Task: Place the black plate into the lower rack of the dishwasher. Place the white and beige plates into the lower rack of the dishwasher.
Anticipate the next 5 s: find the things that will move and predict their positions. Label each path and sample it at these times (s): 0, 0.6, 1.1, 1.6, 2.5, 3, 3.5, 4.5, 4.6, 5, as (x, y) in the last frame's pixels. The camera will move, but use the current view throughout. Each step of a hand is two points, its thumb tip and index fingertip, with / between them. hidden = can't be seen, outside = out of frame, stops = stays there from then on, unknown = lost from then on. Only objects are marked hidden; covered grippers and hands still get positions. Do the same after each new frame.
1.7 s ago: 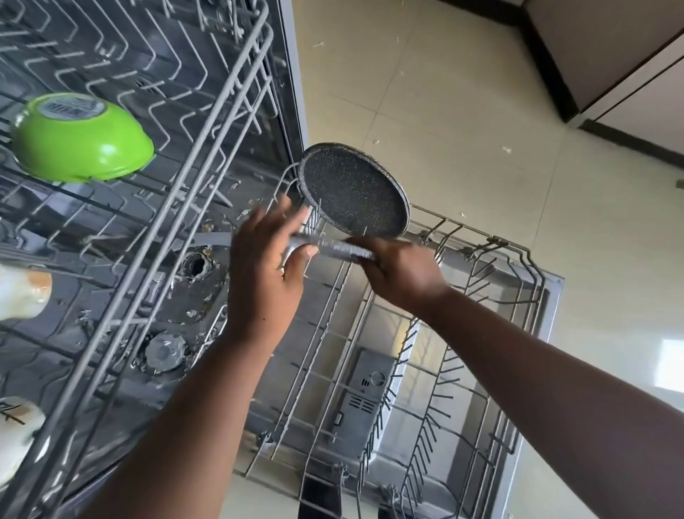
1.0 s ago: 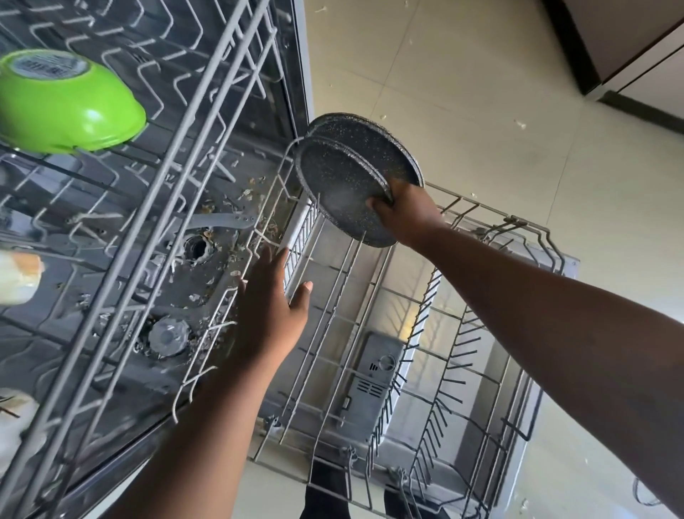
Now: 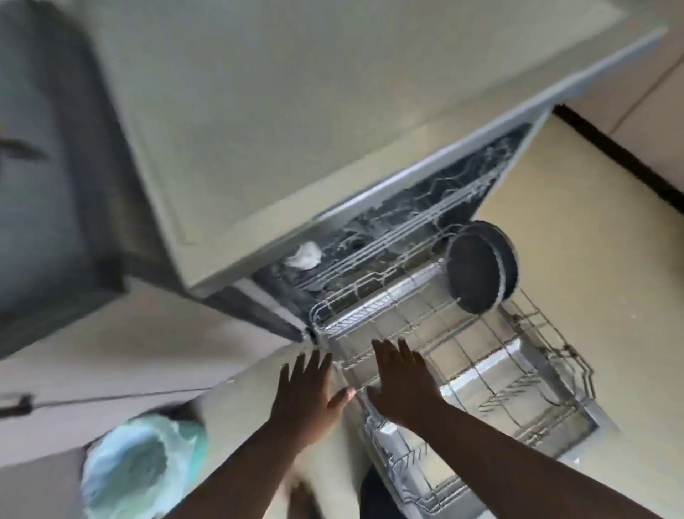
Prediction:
small white plate: hidden outside outside outside outside outside outside outside outside (191, 361)
left hand: (356, 384)/(331, 346) outside unknown
right hand: (365, 379)/(374, 330) outside unknown

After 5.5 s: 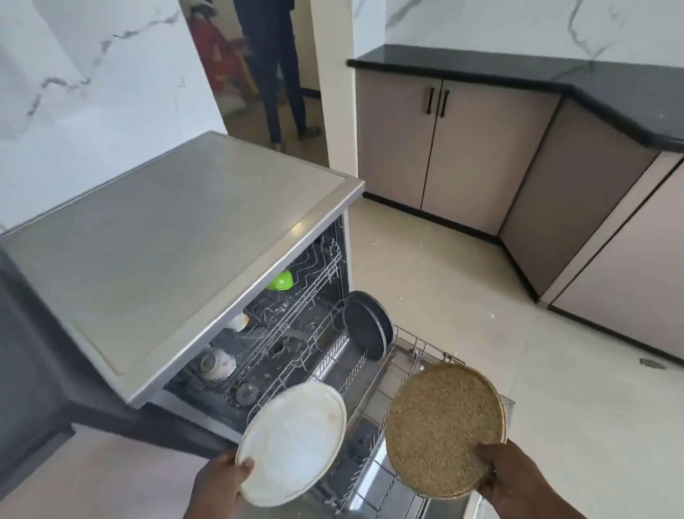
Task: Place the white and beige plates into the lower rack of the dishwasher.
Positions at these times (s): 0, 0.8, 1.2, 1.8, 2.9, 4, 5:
small white plate: (292, 443) (336, 358) (335, 349) (323, 347) (338, 340) (337, 362) (337, 362)
beige speckled plate: (446, 430) (355, 317) (349, 322) (353, 330) stops
left hand: (252, 465)/(251, 460) (318, 371)/(325, 366) (317, 362)/(324, 356) (316, 360)/(322, 354) (320, 388)/(315, 371) outside unknown
right hand: (473, 457)/(475, 438) (373, 326)/(369, 319) (369, 329)/(365, 326) (327, 352)/(340, 344) (348, 350)/(354, 336) outside unknown

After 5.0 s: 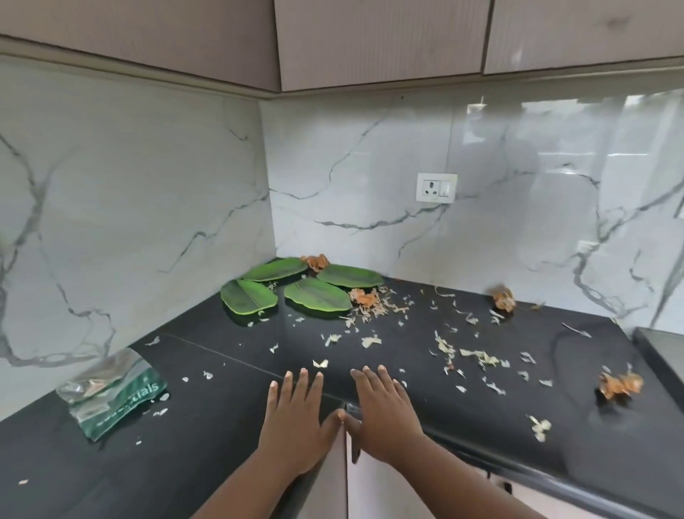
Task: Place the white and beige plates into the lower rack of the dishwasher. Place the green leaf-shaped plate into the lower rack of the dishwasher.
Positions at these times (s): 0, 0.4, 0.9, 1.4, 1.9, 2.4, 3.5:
green leaf-shaped plate: (249, 296) (249, 296) (249, 296) (248, 293) (250, 283) (332, 279) outside
green leaf-shaped plate: (317, 295) (317, 295) (317, 295) (317, 292) (321, 270) (418, 277) hidden
left hand: (341, 413)/(321, 363) (325, 316)/(295, 305) (252, 296)/(254, 304) (244, 306)/(242, 311) (238, 304)/(242, 306) (295, 276)/(319, 277) outside
right hand: (340, 405)/(353, 362) (340, 321)/(344, 293) (325, 299)/(329, 305) (316, 299)/(316, 306) (331, 274)/(333, 275) (454, 267)/(448, 269) unknown

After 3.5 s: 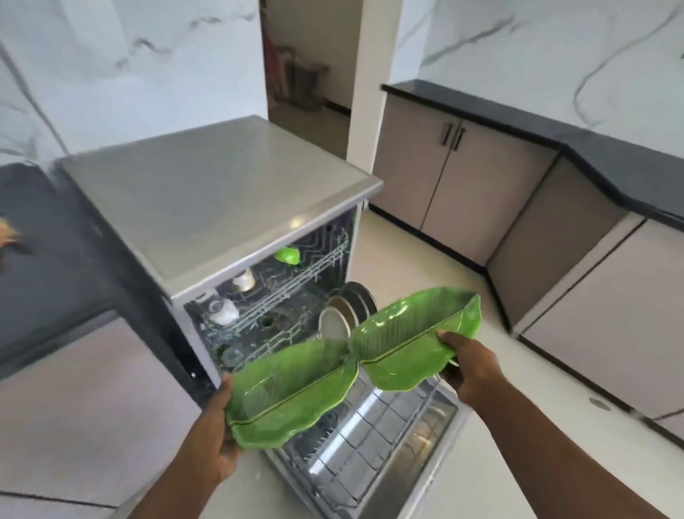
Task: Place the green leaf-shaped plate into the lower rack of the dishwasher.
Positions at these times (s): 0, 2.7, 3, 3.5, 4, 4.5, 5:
green leaf-shaped plate: (291, 392) (369, 491) (368, 490) (370, 488) (363, 489) (366, 485) (368, 472)
green leaf-shaped plate: (415, 337) (421, 400) (418, 402) stops
left hand: (229, 376)/(253, 384) (346, 479)/(350, 488) (352, 479)/(354, 486) (343, 465)/(342, 493) (347, 488)/(339, 487) (339, 479)/(333, 488) (349, 455)/(345, 471)
right hand: (434, 339)/(441, 342) (429, 386)/(434, 374) (425, 387)/(431, 374) (425, 385)/(433, 376) (428, 383)/(434, 372) (423, 395)/(434, 371) (423, 392)/(430, 372)

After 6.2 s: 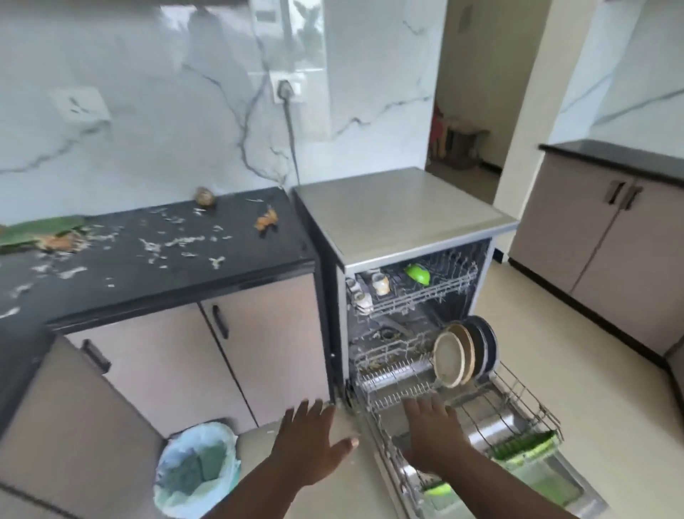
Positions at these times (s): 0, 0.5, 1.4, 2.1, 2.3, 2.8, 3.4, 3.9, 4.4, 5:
green leaf-shaped plate: hidden outside outside outside outside outside outside (69, 251) (203, 246) (397, 349)
green leaf-shaped plate: (41, 230) (41, 230) (41, 230) (41, 230) (41, 230) (37, 225) (16, 198) (157, 232) (307, 259) (544, 409)
left hand: (360, 436)/(334, 398) (133, 351)/(126, 328) outside outside outside outside outside (38, 262)/(60, 249) (167, 255)/(190, 242) (372, 360)/(372, 359)
right hand: (398, 436)/(403, 392) (192, 355)/(196, 316) outside/(3, 237) outside/(8, 244) (10, 232)/(14, 245) (21, 225)/(19, 230) (29, 176)/(30, 178) (161, 210)/(161, 207) (315, 248)/(325, 250) (580, 427)/(588, 425)

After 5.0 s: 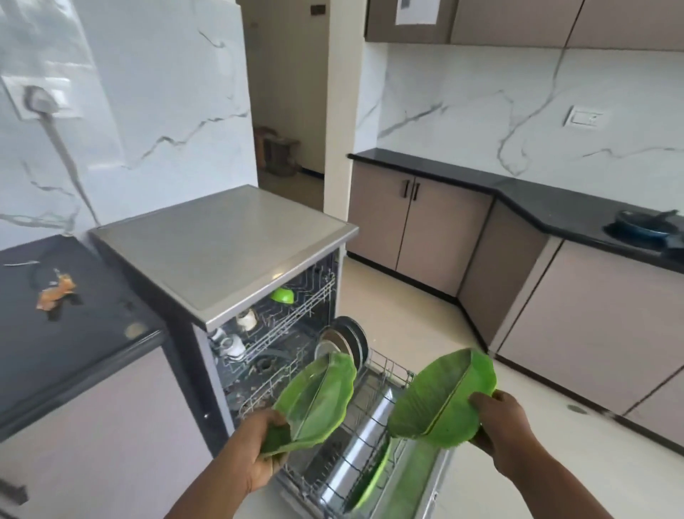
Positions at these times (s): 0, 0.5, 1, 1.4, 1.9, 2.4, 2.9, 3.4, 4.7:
green leaf-shaped plate: (311, 403) (334, 398) (344, 412) (357, 443) (353, 463) (353, 473) (353, 470) (356, 444) (356, 454)
green leaf-shaped plate: (442, 398) (418, 385) (397, 385) (399, 388) (388, 398) stops
left hand: (288, 430)/(288, 428) (313, 414)/(318, 407) (327, 408)/(329, 411) (331, 442)/(338, 444) (331, 466)/(338, 469) (327, 476)/(336, 482) (327, 474)/(335, 481) (322, 463)/(325, 469) (348, 511)/(346, 518)
right hand: (471, 402)/(473, 397) (436, 385)/(442, 377) (405, 389)/(413, 383) (406, 392)/(413, 386) (392, 400)/(408, 388) (395, 398)/(408, 387) (377, 420)/(389, 431) (364, 451)/(367, 454) (376, 439)/(381, 442)

